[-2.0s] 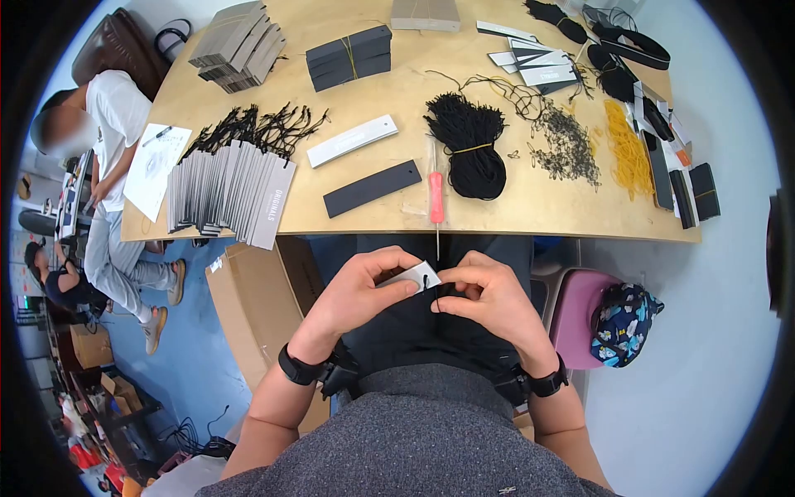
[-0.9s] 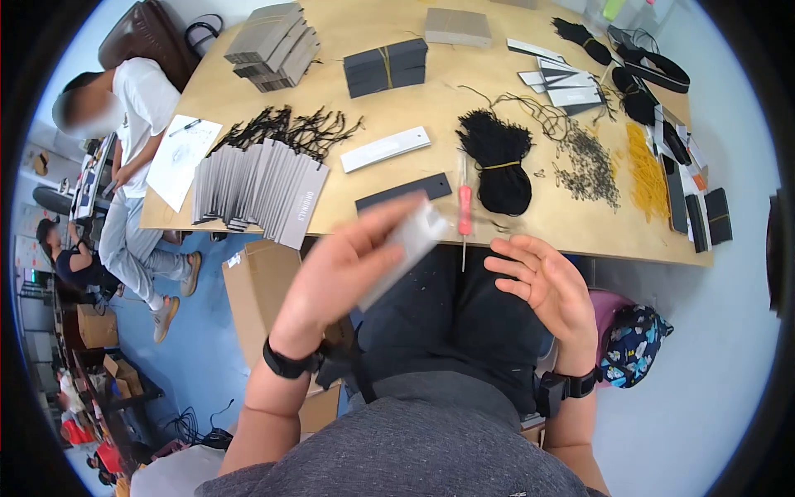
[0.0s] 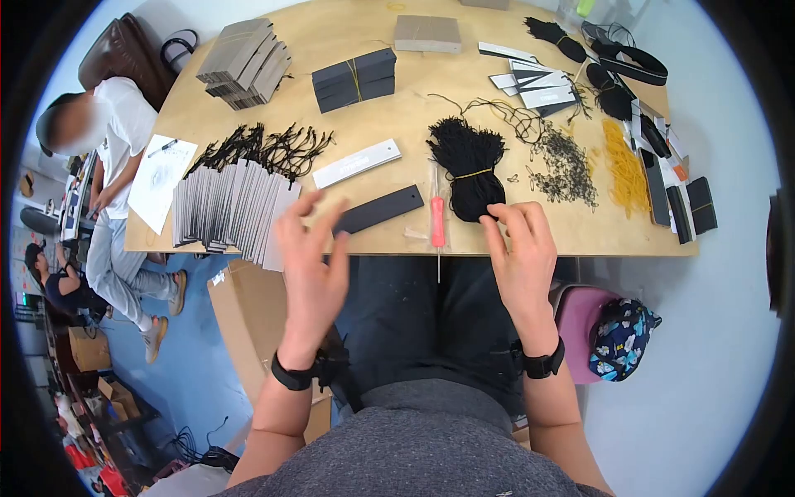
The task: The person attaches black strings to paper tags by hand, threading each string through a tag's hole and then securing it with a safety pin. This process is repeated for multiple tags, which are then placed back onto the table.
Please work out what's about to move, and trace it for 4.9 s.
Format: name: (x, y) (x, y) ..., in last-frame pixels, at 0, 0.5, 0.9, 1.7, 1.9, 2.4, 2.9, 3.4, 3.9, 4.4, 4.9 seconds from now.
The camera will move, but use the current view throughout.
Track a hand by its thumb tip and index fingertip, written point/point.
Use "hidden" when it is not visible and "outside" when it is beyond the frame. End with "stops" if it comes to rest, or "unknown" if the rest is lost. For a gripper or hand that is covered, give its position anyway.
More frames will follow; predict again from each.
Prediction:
black string: hidden hidden (469, 242) (445, 273) (448, 272) (452, 291) (447, 266) (442, 256) (441, 251) stops
left hand: (333, 239)/(337, 203) (438, 276)/(454, 258) (445, 255)/(464, 254) (436, 267)/(460, 268) (440, 278)/(456, 277) (452, 306)/(464, 305) (441, 273)/(444, 268) (435, 263)/(438, 258) (431, 258)/(435, 254) stops
right hand: (492, 221)/(498, 213) (493, 220)/(499, 217) (472, 259)/(480, 256) (462, 290)/(459, 284) (474, 283)/(473, 275) (467, 277)/(467, 273) (520, 196)/(525, 184) (528, 192)/(532, 191) (526, 185)/(531, 183) (516, 184)/(522, 185) (517, 180)/(524, 182)

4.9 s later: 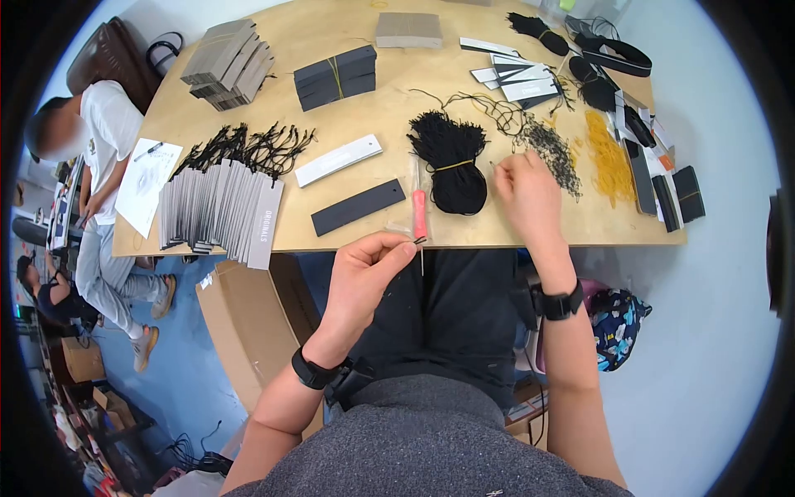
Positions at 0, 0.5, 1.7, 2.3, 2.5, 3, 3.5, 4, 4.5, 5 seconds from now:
black string: (420, 241) (425, 245) (427, 252) (420, 260) (430, 255) (430, 266) (440, 265) (434, 260) (433, 272) (428, 272)
small safety pin: hidden (435, 239) (435, 248) (441, 247) (432, 259) (453, 247) hidden hidden hidden hidden
left hand: (411, 246)/(415, 241) (414, 250)/(418, 245) (417, 256)/(424, 250) (403, 258)/(418, 256) (417, 256)/(427, 248) (418, 268)/(425, 261) (429, 271)/(431, 259) (422, 261)/(432, 259) (422, 265)/(435, 265) (421, 275)/(421, 269)
right hand: (499, 172)/(506, 173) (447, 239)/(436, 260) (447, 259)/(452, 251) (453, 252)/(460, 247) (442, 268)/(449, 262) (462, 253)/(471, 248) (450, 269)/(457, 263) (452, 261)/(452, 246) (445, 275)/(443, 260) (440, 275)/(447, 269)

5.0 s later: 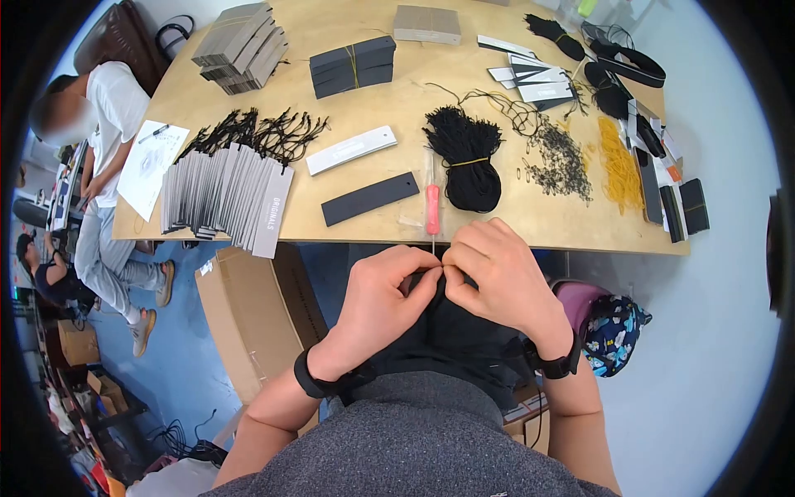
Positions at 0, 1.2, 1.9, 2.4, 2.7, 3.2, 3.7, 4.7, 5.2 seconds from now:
light grey paper tag: (352, 149) (352, 149) (352, 149) (352, 149) (360, 144) (377, 178) (382, 186) (416, 266) (406, 296)
black paper tag: (370, 199) (370, 199) (370, 199) (370, 199) (370, 199) (370, 199) (398, 194) (417, 269) (408, 299)
black string: (441, 268) (444, 260) (451, 257) (435, 270) (448, 276) (451, 286) (448, 296) (445, 271) (434, 290)
left hand: (434, 270)/(433, 265) (431, 261)/(442, 252) (425, 267)/(433, 248) (423, 272)/(436, 235) (373, 164)/(371, 134) (379, 186)/(372, 163) (385, 199)/(379, 177) (424, 275)/(426, 258) (411, 305)/(423, 290)
right hand: (453, 272)/(461, 266) (449, 268)/(456, 263) (480, 267)/(486, 265) (435, 282)/(433, 256) (460, 274)/(456, 274) (463, 285)/(461, 289) (458, 296)/(458, 298) (456, 271)/(452, 275) (454, 290)/(443, 280)

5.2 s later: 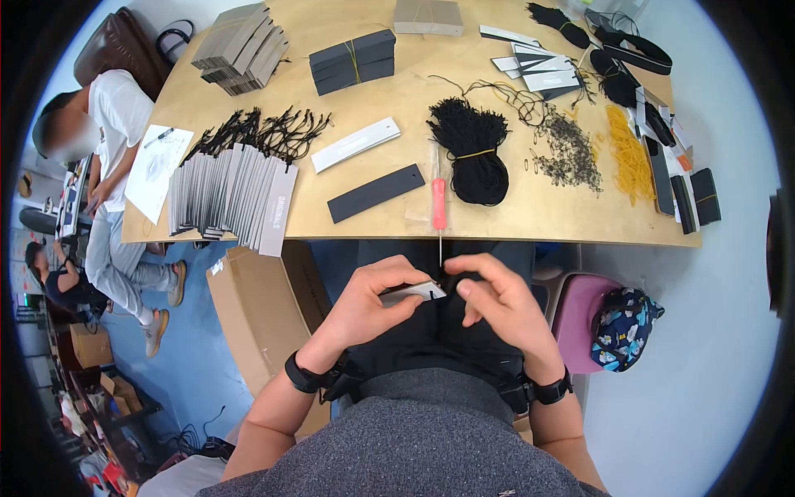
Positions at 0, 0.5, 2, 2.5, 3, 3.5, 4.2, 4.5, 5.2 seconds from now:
light grey paper tag: (412, 292) (412, 296) (407, 289) (387, 269) (288, 188) (278, 205) stops
black string: (441, 286) (444, 290) (475, 284) (470, 232) (302, 143) hidden hidden hidden hidden
black string: hidden hidden hidden hidden hidden hidden (449, 253) (449, 252) (457, 272)
left hand: (418, 301)/(430, 286) (416, 304)/(432, 290) (410, 301)/(427, 271) (384, 268)/(400, 221) (279, 192)/(277, 162) (324, 202)/(321, 168) (446, 224)/(465, 230) (433, 239)/(455, 246) (449, 274)/(453, 282)
right hand: (461, 286)/(450, 276) (453, 276)/(451, 283) (513, 258)/(496, 264) (517, 241)/(488, 238) (491, 267)/(477, 251) (495, 202)/(499, 191) (436, 332)/(432, 321) (471, 272)/(471, 266) (481, 269)/(477, 253)

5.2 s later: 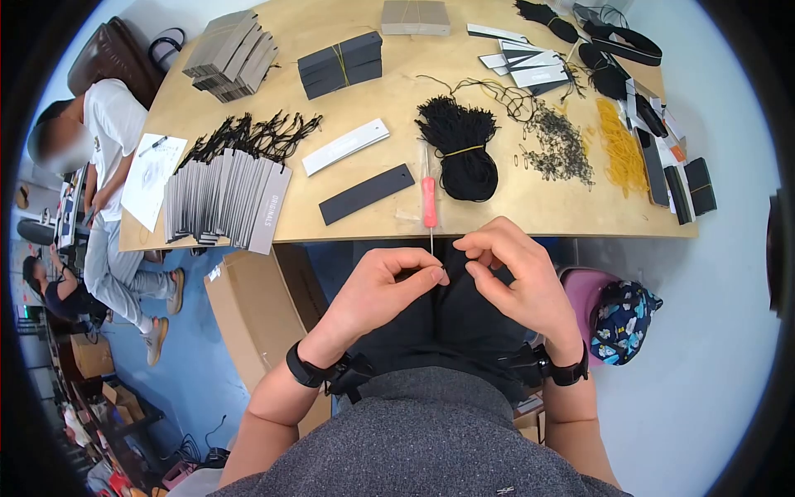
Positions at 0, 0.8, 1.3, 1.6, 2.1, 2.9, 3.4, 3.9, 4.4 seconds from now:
black string: (447, 270) (449, 271) (449, 270) (450, 264) (431, 248) (433, 242) stops
left hand: (440, 272)/(444, 279) (438, 279)/(442, 285) (439, 277)/(441, 279) (441, 272)/(443, 267) (424, 254)/(428, 248) (425, 251)/(427, 245) (422, 249)/(422, 242) stops
right hand: (471, 265)/(466, 250) (463, 270)/(464, 261) (465, 270)/(463, 257) (468, 257)/(472, 250) (520, 161)/(526, 163) (455, 235)/(445, 257) (448, 240)/(439, 261) (451, 236)/(442, 255) (449, 235)/(439, 255)

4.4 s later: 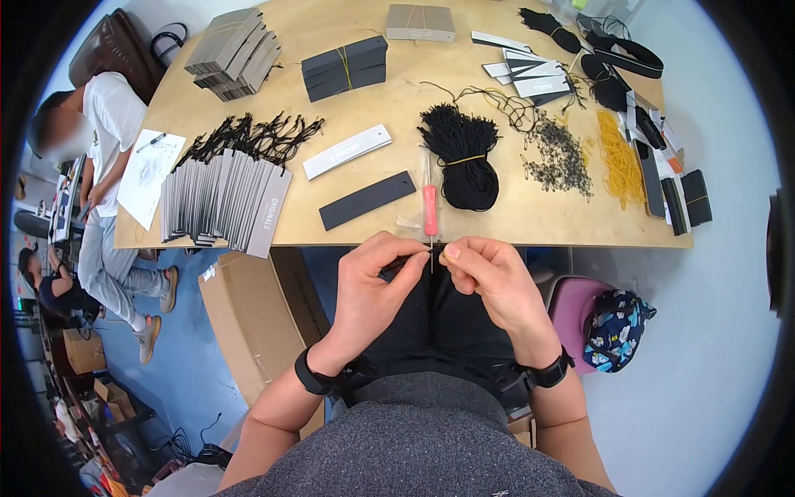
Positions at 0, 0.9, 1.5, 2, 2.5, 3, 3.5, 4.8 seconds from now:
black string: (434, 248) (433, 253) (434, 258) (434, 269) (430, 276) (429, 267) (427, 260) (428, 270)
left hand: (421, 257)/(421, 251) (420, 258)/(421, 255) (406, 271)/(417, 262) (422, 276)/(426, 263) (421, 273)/(431, 271) (419, 271)/(419, 264) (418, 267)/(423, 259) (412, 274)/(420, 255)
right hand: (450, 245)/(439, 264) (447, 260)/(451, 244) (450, 250)/(457, 245) (441, 280)/(450, 267) (446, 275)/(439, 261) (442, 267)/(443, 258) (436, 270)/(443, 259) (436, 277)/(432, 271)

